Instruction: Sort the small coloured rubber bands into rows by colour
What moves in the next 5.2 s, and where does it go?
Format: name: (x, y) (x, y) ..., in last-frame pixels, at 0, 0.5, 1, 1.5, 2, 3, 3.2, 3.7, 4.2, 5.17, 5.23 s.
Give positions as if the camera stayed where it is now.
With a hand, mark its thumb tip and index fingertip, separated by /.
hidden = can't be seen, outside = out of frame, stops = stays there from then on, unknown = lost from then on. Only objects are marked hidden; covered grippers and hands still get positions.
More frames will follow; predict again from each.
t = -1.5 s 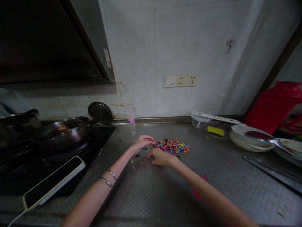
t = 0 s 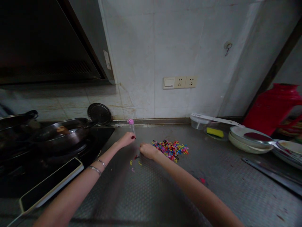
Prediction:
pile of multicoloured rubber bands: (170, 149) (170, 149) (170, 149) (170, 149) (170, 149) (166, 151) (166, 151) (164, 150) (165, 151) stops
left hand: (134, 140)/(136, 140) (138, 152)/(139, 149) (132, 173)/(132, 162) (133, 169)/(135, 170) (142, 144)/(143, 145) (144, 146)/(145, 147) (156, 149)/(156, 145) (147, 144)/(148, 144) (148, 146)/(148, 147) (160, 150)/(162, 152) (159, 150)/(161, 149)
right hand: (142, 150)/(141, 151) (160, 146)/(155, 142) (137, 162)/(134, 158) (143, 172)/(139, 167) (143, 172)/(141, 171) (170, 151)/(170, 145) (167, 152)/(167, 146) (171, 142)/(170, 140) (177, 139)/(177, 140) (171, 144)/(168, 142) (172, 144)/(168, 142)

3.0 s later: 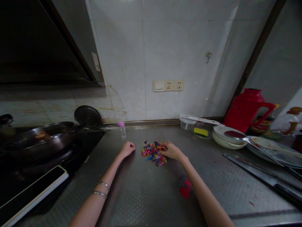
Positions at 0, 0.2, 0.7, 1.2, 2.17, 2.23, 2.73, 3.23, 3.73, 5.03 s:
small clear bottle with pink cap: (123, 130) (123, 130) (123, 130) (123, 130) (123, 130) (123, 130) (124, 132) (122, 129) (132, 127) (151, 131)
left hand: (135, 148)/(136, 149) (147, 151)/(146, 147) (138, 147)/(139, 147) (139, 148)/(139, 149) (150, 152)/(152, 153) (150, 152)/(152, 151) (128, 138)/(123, 131) (126, 132)/(119, 128) (135, 129)/(132, 126) (154, 136)/(152, 131)
right hand: (160, 152)/(160, 146) (158, 153)/(157, 148) (161, 143)/(160, 141) (166, 140)/(167, 141) (161, 145)/(158, 144) (162, 145)/(158, 143) (162, 144)/(159, 143) (162, 145)/(159, 143) stops

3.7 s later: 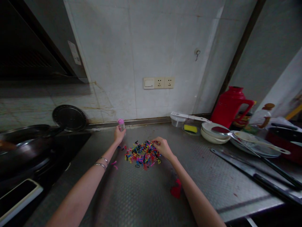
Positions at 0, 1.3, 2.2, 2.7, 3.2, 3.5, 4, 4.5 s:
small clear bottle with pink cap: (122, 127) (142, 131) stops
left hand: (125, 129)/(122, 126) (144, 136)/(143, 131) (140, 142)/(135, 133) (130, 157)/(130, 159) (135, 163)/(135, 164) (142, 164)/(145, 157) (135, 158)/(138, 152) (138, 159)/(141, 155)
right hand: (155, 143)/(151, 143) (155, 144)/(151, 143) (158, 143)/(154, 141) (157, 158)/(152, 160) (151, 164)/(152, 164) (155, 157)/(156, 148) (155, 150)/(153, 148) (155, 151)/(155, 145)

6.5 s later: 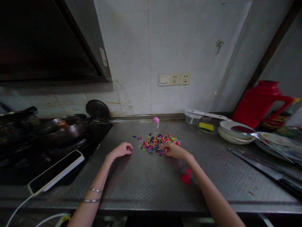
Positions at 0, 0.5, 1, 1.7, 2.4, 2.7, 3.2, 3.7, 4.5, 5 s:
pink rubber band: hidden hidden (149, 153) (145, 161) (145, 161) (145, 161) (145, 161) (145, 161) hidden hidden
pink rubber band: (133, 151) hidden hidden (131, 148) (143, 158) (144, 159) (144, 159) (144, 159) hidden hidden
black rubber band: hidden hidden (150, 153) (150, 153) (150, 153) (152, 154) (154, 156) (157, 159) stops
left hand: (131, 153)/(132, 152) (136, 151)/(136, 152) (144, 156)/(145, 155) (130, 149)/(130, 148) (143, 157)/(143, 158) (143, 156)/(143, 156) (141, 151)/(142, 152) (141, 151)/(142, 152) (159, 155)/(159, 156) (155, 156)/(156, 158)
right hand: (169, 153)/(164, 153) (167, 150)/(161, 148) (157, 155)/(152, 154) (156, 151)/(151, 150) (154, 154)/(150, 151) (153, 154)/(149, 152) (153, 153)/(149, 151) (161, 160)/(155, 156) (184, 164)/(178, 162) (172, 157)/(168, 155)

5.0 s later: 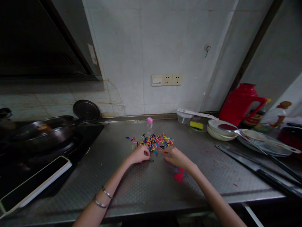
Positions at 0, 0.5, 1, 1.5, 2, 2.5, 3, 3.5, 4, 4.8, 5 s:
yellow rubber band: hidden hidden hidden hidden hidden hidden (165, 151) (172, 156) (175, 158) stops
left hand: (149, 157)/(150, 159) (149, 156)/(151, 158) (146, 150)/(147, 152) (146, 150)/(147, 152) (147, 151)/(148, 152) (146, 150)/(147, 151) (145, 148)/(146, 150) (153, 149)/(154, 150) (162, 150)/(163, 151) (169, 145)/(170, 147) (172, 153)/(173, 153)
right hand: (166, 157)/(162, 155) (158, 153)/(157, 153) (158, 151)/(155, 152) (160, 149)/(161, 150) (163, 157)/(163, 157) (168, 150)/(166, 151) (166, 153)/(164, 153) (173, 155)/(173, 156) (174, 145)/(173, 146) (176, 142)/(174, 144) (176, 142)/(175, 143)

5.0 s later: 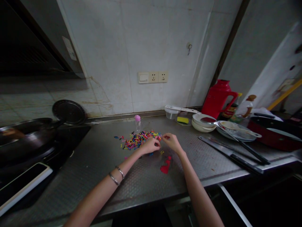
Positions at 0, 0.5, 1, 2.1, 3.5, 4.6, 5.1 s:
left hand: (159, 148)/(160, 148) (152, 142)/(152, 144) (126, 137)/(125, 140) (124, 138)/(124, 140) (121, 144)/(122, 145) (151, 150)/(150, 149) (115, 141)/(116, 141)
right hand: (163, 137)/(162, 139) (162, 140)/(161, 141) (158, 146)/(154, 146) (154, 141)/(152, 142) (156, 147)/(154, 148) (162, 142)/(161, 141) (161, 139)/(158, 139)

